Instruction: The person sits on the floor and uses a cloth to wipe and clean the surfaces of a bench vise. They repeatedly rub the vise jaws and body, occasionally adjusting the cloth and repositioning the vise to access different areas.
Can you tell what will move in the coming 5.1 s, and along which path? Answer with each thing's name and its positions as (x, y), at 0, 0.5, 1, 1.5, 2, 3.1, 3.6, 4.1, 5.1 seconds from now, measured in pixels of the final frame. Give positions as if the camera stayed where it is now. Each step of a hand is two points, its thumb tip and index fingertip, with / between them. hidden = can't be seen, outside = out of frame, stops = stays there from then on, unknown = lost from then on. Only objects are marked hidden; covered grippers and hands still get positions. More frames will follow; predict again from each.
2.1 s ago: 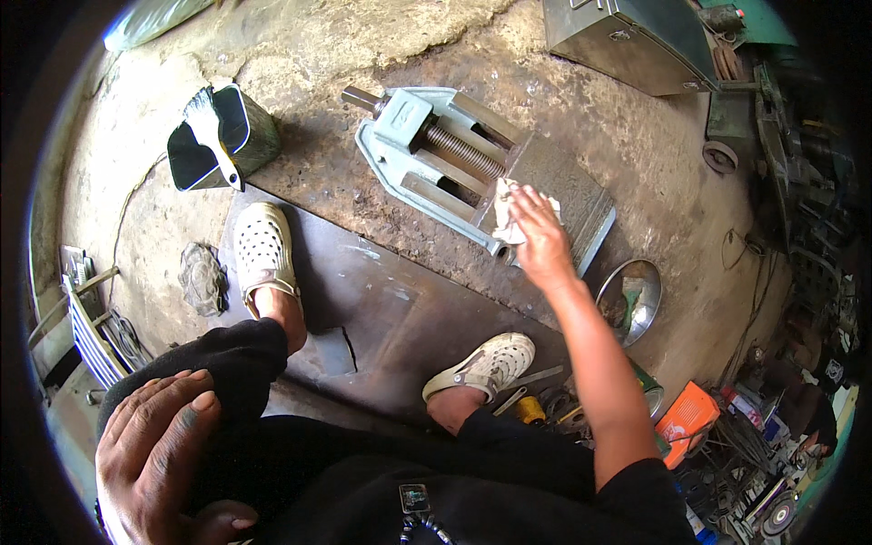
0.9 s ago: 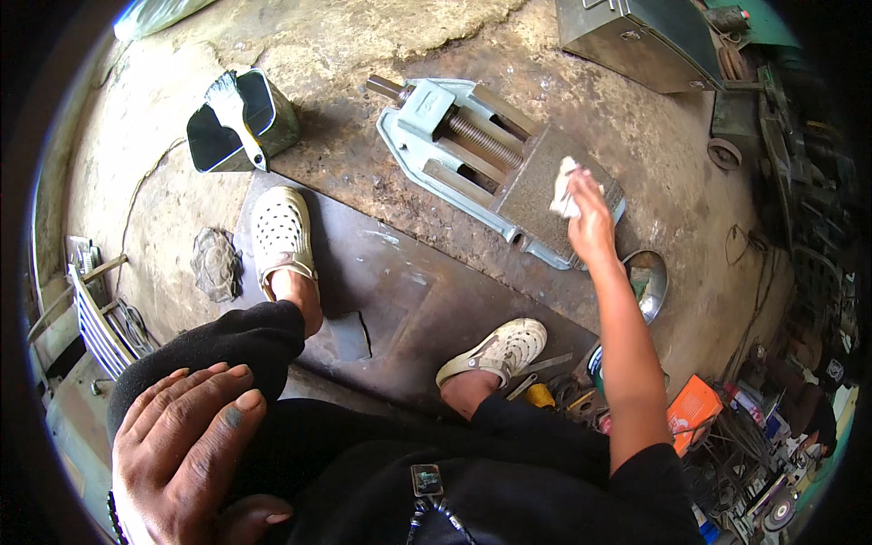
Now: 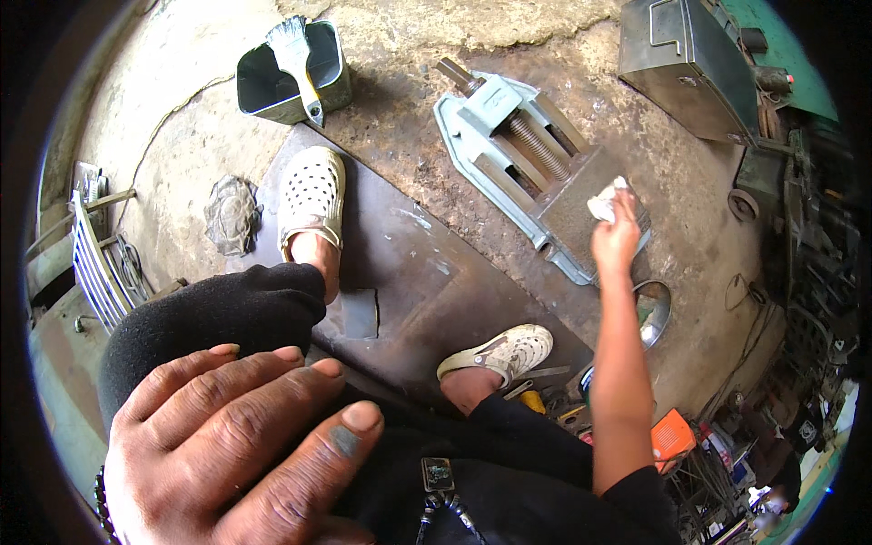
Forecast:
stained white cloth: (605, 202) (568, 210) (581, 243) (613, 211) (629, 202) (618, 219) (698, 277) (719, 385) (606, 332)
left hand: outside/(347, 400) outside/(304, 427) outside/(268, 419) outside/(285, 428) outside/(287, 424) (316, 505)/(310, 433) (328, 474)/(334, 416) outside/(568, 530) (610, 335)/(606, 325)
right hand: (605, 228)/(607, 198) (589, 233)/(585, 204) (594, 257)/(587, 223) (614, 233)/(624, 209) (613, 211)/(629, 206) (609, 237)/(628, 222) (692, 288)/(700, 268) (719, 394)/(737, 367) (611, 316)/(608, 318)

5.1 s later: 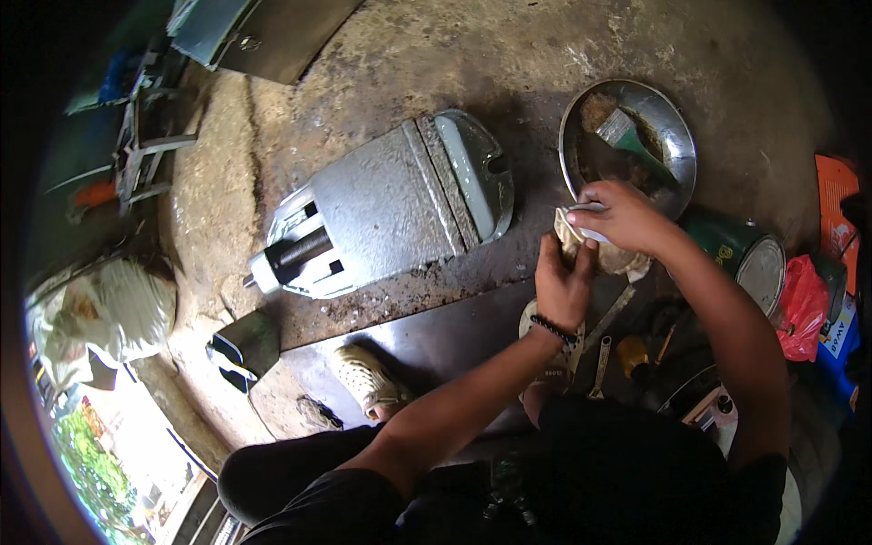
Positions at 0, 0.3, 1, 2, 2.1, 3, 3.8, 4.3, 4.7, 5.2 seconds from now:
stained white cloth: (589, 238) (581, 216) (613, 219) (590, 239) (592, 240) (603, 215) (592, 214) (533, 172) (524, 168) (543, 174)
left hand: (591, 240)/(578, 232) (566, 216)/(578, 222) (578, 197)/(584, 196) (533, 212)/(598, 195) (532, 209)/(601, 195) (592, 227)/(592, 212) (579, 228)/(578, 211) (531, 178)/(552, 166) (521, 182)/(546, 174) (539, 180)/(562, 173)
right hand: (567, 218)/(583, 213) (560, 202)/(570, 199) (596, 207)/(586, 169) (582, 208)/(576, 197) (583, 207)/(577, 197) (591, 192)/(598, 185) (574, 191)/(574, 183) (512, 153)/(516, 143) (513, 154)/(510, 145) (529, 152)/(537, 143)

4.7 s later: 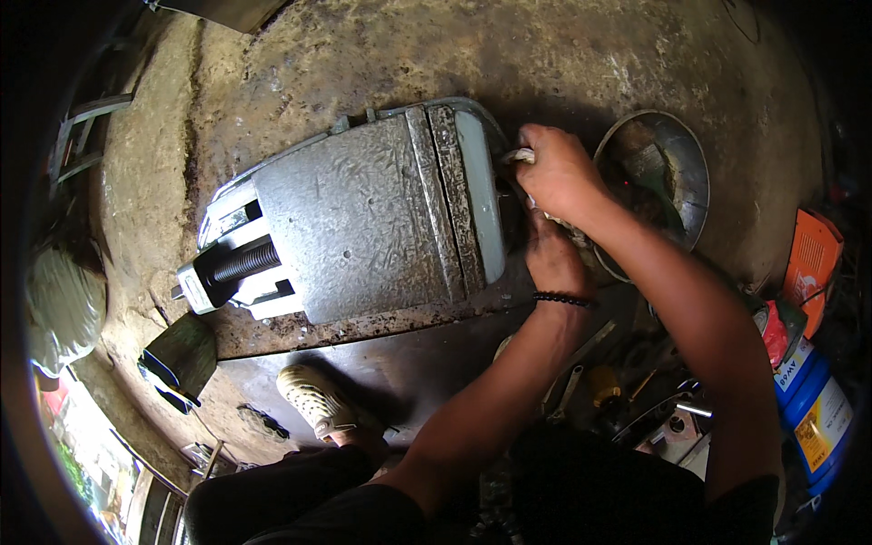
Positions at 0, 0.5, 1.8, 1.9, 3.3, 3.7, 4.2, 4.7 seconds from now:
stained white cloth: (531, 184) (553, 195) (508, 155) (507, 157) (506, 158) (561, 197) (540, 215) (519, 202)
left hand: (528, 203)/(551, 192) (549, 204)/(572, 196) (543, 202)/(542, 201) (547, 202)/(546, 198) (528, 204)/(548, 199) (561, 219)/(578, 215) (553, 235)/(561, 222) (535, 230)/(544, 215)
right hand: (524, 167)/(520, 153) (542, 167)/(552, 157) (517, 162)/(517, 151) (519, 163)/(518, 152) (520, 161)/(517, 151) (551, 171)/(567, 164) (528, 192)/(539, 183) (524, 191)/(521, 176)

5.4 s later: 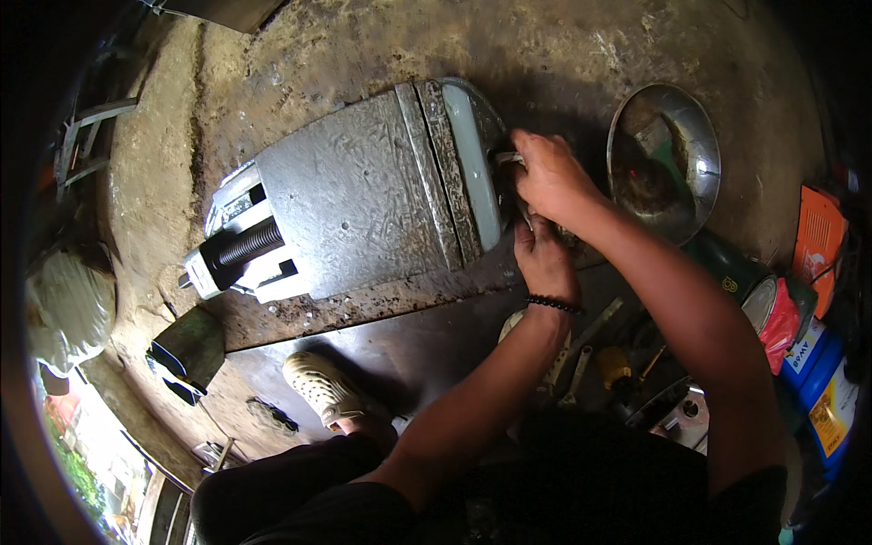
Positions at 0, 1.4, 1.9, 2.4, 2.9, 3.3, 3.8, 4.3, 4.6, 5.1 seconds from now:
stained white cloth: (512, 166) (621, 278) (614, 291) (574, 220) (550, 187) (538, 173) (553, 182) (593, 210) (592, 195) (537, 182)
left hand: (533, 203)/(547, 194) (590, 270)/(594, 265) (574, 277)/(579, 278) (578, 232)/(593, 224) (554, 200)/(574, 195) (534, 186)/(562, 182) (543, 188)/(567, 184) (585, 206)/(590, 193) (603, 216)/(582, 184) (557, 205)/(553, 184)
right hand: (520, 165)/(517, 152) (637, 271)/(620, 246) (622, 235)/(609, 224) (566, 196)/(559, 178) (545, 164)/(540, 146) (531, 145)/(527, 134) (546, 149)/(540, 122) (606, 168)/(599, 155) (582, 186)/(582, 165) (526, 153)/(517, 134)

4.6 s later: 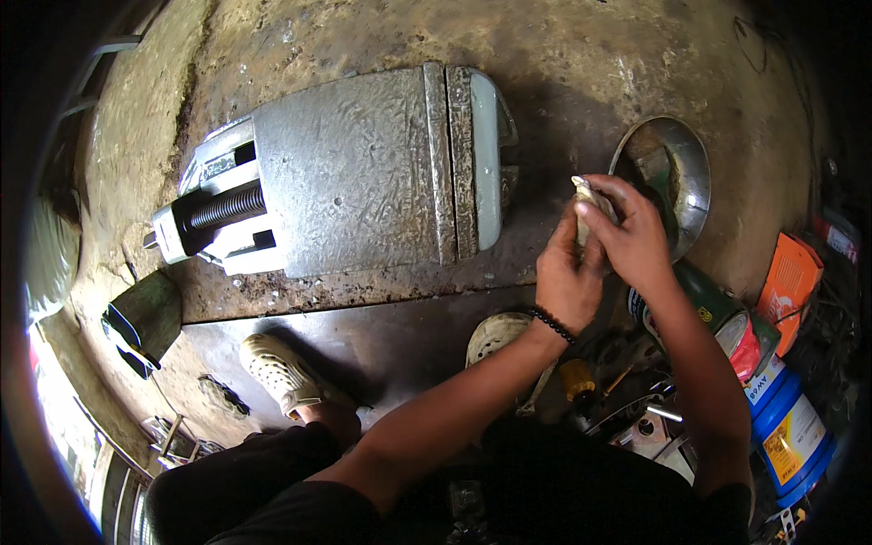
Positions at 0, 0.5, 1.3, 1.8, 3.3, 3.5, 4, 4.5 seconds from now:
stained white cloth: (589, 211) (536, 189) (512, 157) (510, 158) hidden hidden hidden hidden
left hand: (597, 233)/(579, 198) (554, 215)/(550, 194) (543, 221)/(544, 207) (553, 224)/(541, 202) (551, 219)/(544, 200) (555, 221)/(544, 200) (550, 211)/(549, 197) (562, 209)/(558, 193)
right hand: (582, 201)/(585, 181) (531, 159)/(526, 139) (515, 168)/(514, 152) (516, 171)/(509, 146) (512, 166)/(507, 151) (512, 167)/(505, 150) (517, 177)/(508, 163) (521, 168)/(506, 158)

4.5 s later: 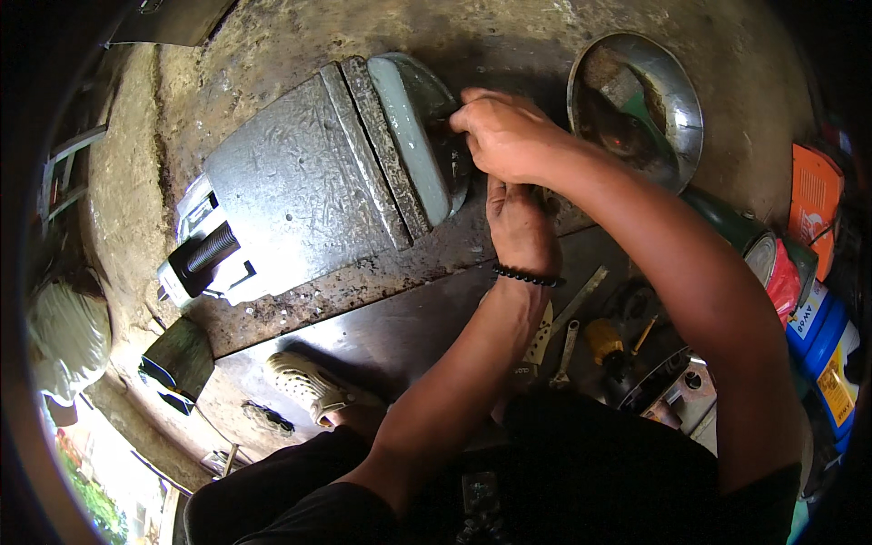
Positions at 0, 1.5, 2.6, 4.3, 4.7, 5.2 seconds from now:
stained white cloth: hidden (470, 117) (615, 227) (654, 276) (628, 230) (636, 238)
left hand: (525, 162)/(519, 147) (569, 161)/(552, 142) (563, 208)/(558, 186) (636, 275)/(646, 213) (623, 184)/(628, 203) (607, 202)/(600, 186)
right hand: (473, 133)/(458, 127) (495, 138)/(476, 134) (616, 190)/(579, 160) (670, 280)/(664, 260) (689, 244)/(674, 231) (666, 162)/(642, 162)

